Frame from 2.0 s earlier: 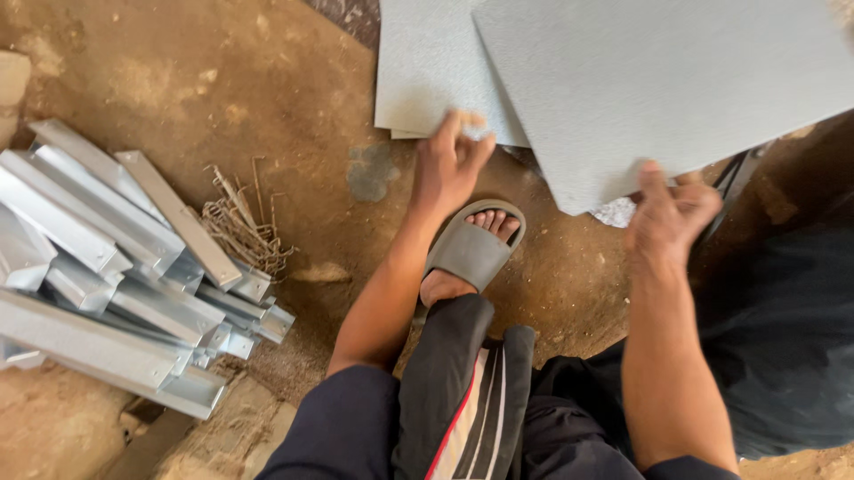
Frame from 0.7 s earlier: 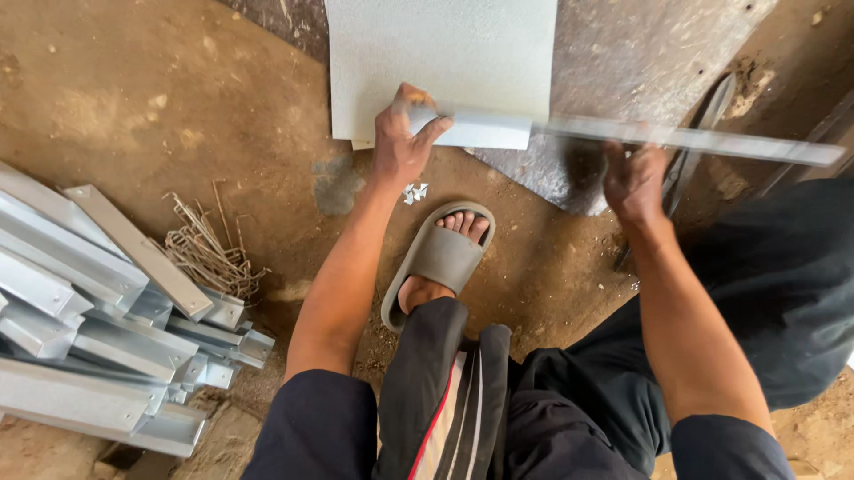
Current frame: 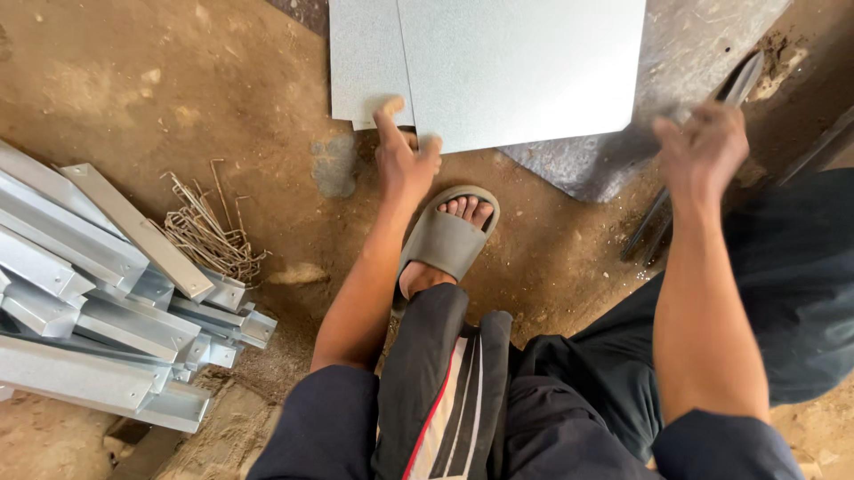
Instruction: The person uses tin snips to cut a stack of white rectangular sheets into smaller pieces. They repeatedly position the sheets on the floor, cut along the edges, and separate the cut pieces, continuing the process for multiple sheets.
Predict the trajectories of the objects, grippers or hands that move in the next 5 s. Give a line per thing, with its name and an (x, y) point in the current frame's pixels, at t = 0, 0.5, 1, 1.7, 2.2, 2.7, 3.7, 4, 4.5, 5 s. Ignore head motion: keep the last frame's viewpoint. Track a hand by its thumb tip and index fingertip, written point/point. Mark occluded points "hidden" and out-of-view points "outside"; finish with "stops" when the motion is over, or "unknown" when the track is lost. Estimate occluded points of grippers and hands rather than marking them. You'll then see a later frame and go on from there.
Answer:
tin snips: (721, 113) (721, 113) (684, 173) (538, 228) (515, 211) (513, 206) (691, 154) stops
bunch of white metal sheets: (523, 47) (522, 57) (525, 59) (540, 65) (543, 61) (543, 59) (536, 42) (551, 51) outside outside
left hand: (438, 136)/(401, 94) (446, 147)/(416, 110) (443, 147)/(414, 116) (439, 152)/(439, 144) (443, 155)/(423, 144) (442, 156)/(421, 147) (461, 133)/(446, 121) (499, 164)/(493, 159) (514, 233)/(519, 213) (522, 223)/(527, 205)
right hand: (654, 115)/(681, 104) (639, 187)/(677, 200) (671, 188)/(665, 199) (551, 259)/(567, 271) (517, 231)/(537, 251) (511, 230)/(552, 255) (566, 157)/(555, 164) (560, 119)/(578, 162) outside outside

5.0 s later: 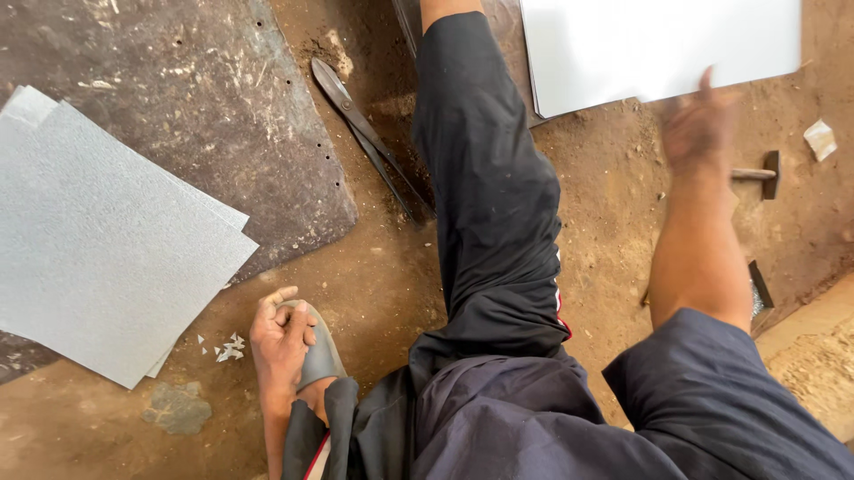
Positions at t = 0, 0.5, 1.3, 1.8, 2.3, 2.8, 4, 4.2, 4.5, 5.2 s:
tin snips: (370, 139) (370, 139) (370, 139) (370, 139) (370, 139) (370, 139) (370, 139) (370, 139) (370, 139) (349, 141)
bunch of white metal sheets: (104, 240) (104, 240) (142, 198) (145, 190) (156, 196) (177, 112) (221, 157) (177, 188) (191, 200) (204, 197)
left hand: (304, 300)/(297, 285) (94, 347)/(47, 354) (95, 281)/(5, 287) (94, 296)/(2, 314) (81, 312)/(43, 332) (80, 299)/(45, 290) (137, 296)/(102, 299) (149, 300)/(112, 310) (172, 311)/(123, 318) (205, 321)/(157, 333)
right hand: (706, 61)/(694, 60) (358, 156)/(353, 150) (197, 213)/(199, 189) (200, 209)/(198, 187) (225, 224)/(229, 209) (245, 169)/(257, 164) (209, 192)/(220, 194) (201, 194)/(215, 193) (219, 200)/(222, 175) (333, 206)/(355, 204)

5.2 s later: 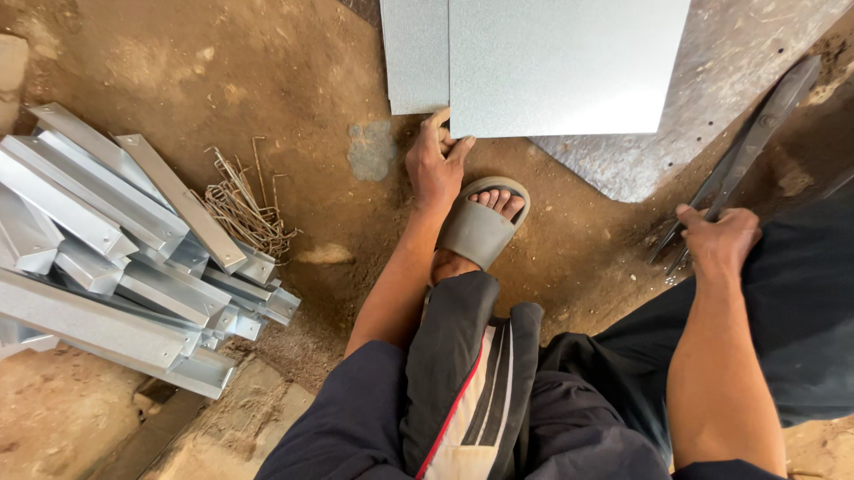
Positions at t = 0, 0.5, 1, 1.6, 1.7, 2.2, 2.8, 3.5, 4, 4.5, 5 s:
tin snips: (741, 157) (757, 174) (579, 224) (551, 206) (552, 206) (548, 198) (754, 143) stops
bunch of white metal sheets: (566, 40) (567, 33) (581, 43) (582, 50) (581, 48) (584, 48) (587, 41) (684, 27) (624, 129) (639, 116) (595, 31)
left hand: (474, 133)/(449, 102) (457, 130)/(454, 120) (473, 134)/(472, 123) (475, 133)/(458, 123) (475, 133)/(458, 124) (469, 137)/(452, 130) (476, 132)/(459, 113) (505, 44)/(477, 1) (529, 39)/(498, 27) (514, 57)/(488, 53) (500, 72)/(463, 43)
right hand: (670, 188)/(687, 210) (705, 202)/(696, 210) (590, 258)/(588, 255) (549, 228)/(570, 260) (548, 224)/(573, 259) (549, 226)/(590, 251) (687, 189)/(716, 193) (672, 115)/(671, 137) (701, 153)/(666, 107) (672, 79)/(666, 92) (674, 78)/(669, 91)

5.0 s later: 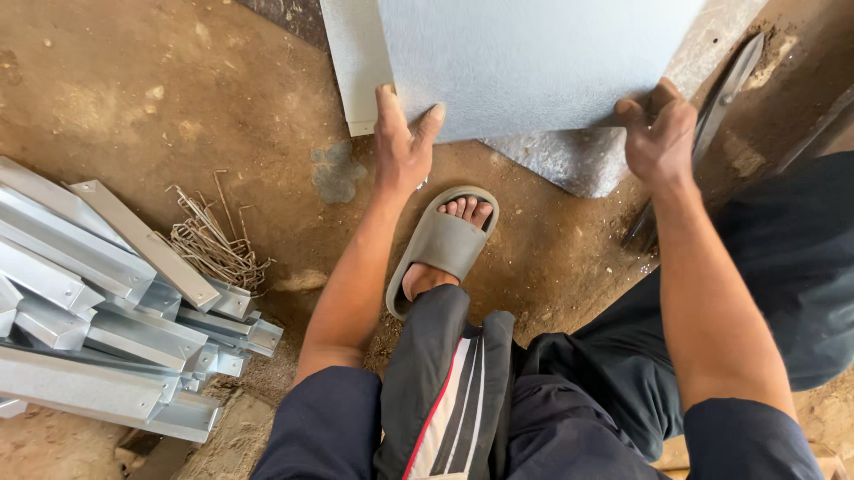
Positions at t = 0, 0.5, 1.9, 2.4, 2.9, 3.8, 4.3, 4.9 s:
tin snips: (699, 137) (699, 137) (637, 158) (547, 226) (521, 211) (514, 211) (702, 136) (702, 136)
bunch of white metal sheets: (534, 40) (513, 52) (515, 57) (518, 59) (532, 59) (535, 61) (534, 46) (605, 18)
left hand: (447, 88)/(409, 62) (444, 147)/(400, 106) (425, 147)/(421, 148) (425, 149)/(425, 145) (436, 150)/(421, 138) (422, 158)/(406, 156) (433, 139)/(412, 122) (420, 124)/(409, 81)
right hand: (615, 77)/(612, 90) (650, 139)/(679, 127) (610, 219)/(601, 255) (552, 252)/(553, 257) (521, 233)/(538, 246) (527, 244)/(567, 266) (634, 186)/(664, 191) (603, 118)/(627, 148)

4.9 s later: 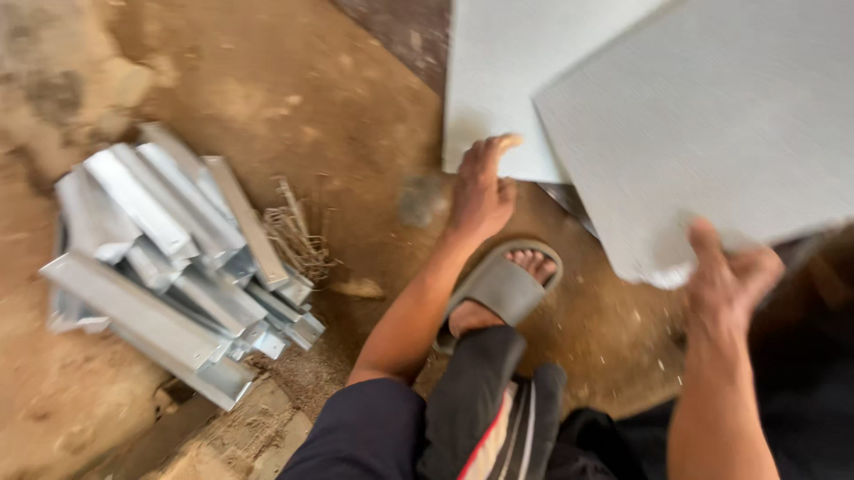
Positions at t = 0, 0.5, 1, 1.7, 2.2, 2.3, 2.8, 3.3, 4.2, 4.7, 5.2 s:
tin snips: (794, 254) (794, 254) (794, 254) (794, 254) (794, 254) (794, 254) (778, 263) (786, 275) (609, 296) (596, 275) (601, 271)
bunch of white metal sheets: (714, 127) (685, 174) (660, 190) (659, 116) (621, 136) (620, 139) (618, 145) (620, 143) (631, 150) (637, 150) (642, 155)
left hand: (514, 178)/(515, 141) (560, 154)/(555, 137) (549, 156)/(532, 138) (557, 160)/(531, 138) (527, 202)/(504, 162) (532, 209)/(510, 165) (536, 207)/(512, 164) (533, 207)/(511, 167) (521, 206)/(521, 194) (527, 208)/(511, 192) (529, 209)/(510, 194)
right hand: (693, 214)/(712, 247) (708, 210)/(715, 205) (700, 182)/(714, 186) (708, 170)/(724, 189) (735, 226)/(785, 219) (723, 264)/(779, 268) (712, 284)/(730, 315) (746, 298)/(741, 301) (608, 327)/(608, 334) (588, 299)/(593, 312) (581, 294)/(618, 326)

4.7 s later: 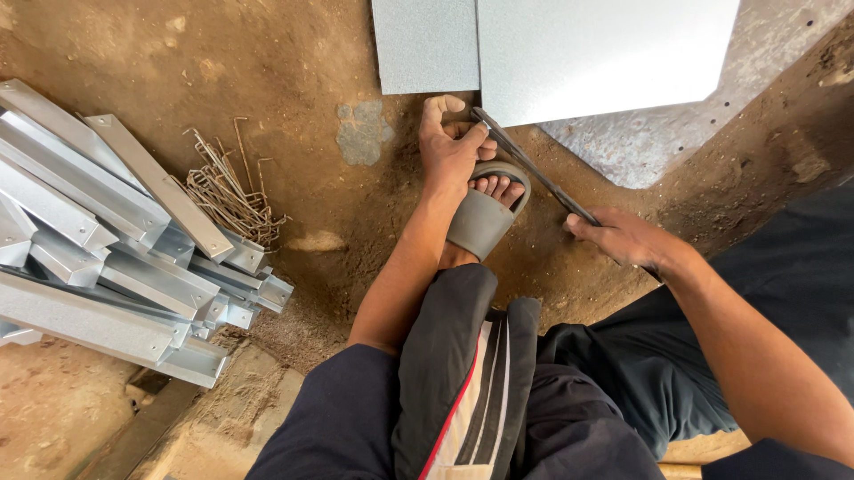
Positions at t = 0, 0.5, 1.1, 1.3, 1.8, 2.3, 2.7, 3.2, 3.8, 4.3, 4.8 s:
tin snips: (560, 195) (564, 191) (795, 166) (822, 128) (822, 128) (822, 128) (822, 128) (822, 128) (822, 128) (822, 128) (759, 153)
bunch of white metal sheets: (602, 29) (607, 36) (616, 25) (618, 23) (700, 3) (652, 52) (654, 107) (647, 102) (578, 5) (583, 21) (582, 21)
left hand: (482, 121)/(462, 104) (484, 122)/(461, 108) (455, 110)/(440, 98) (489, 104)/(464, 83) (515, 111)/(509, 98) outside (511, 43)/(484, 28) (530, 29)/(497, 18) (486, 60)/(450, 29) (484, 119)/(455, 77) (486, 116)/(457, 77)
right hand: (557, 214)/(563, 226) (549, 210)/(589, 237) (696, 191)/(706, 220) (682, 170)/(702, 172) (687, 83)/(715, 103) (703, 115)/(718, 135) (704, 70)/(767, 86) (685, 51)/(688, 55) (658, 71)/(667, 75) (698, 155)/(749, 156) (683, 170)/(701, 194)

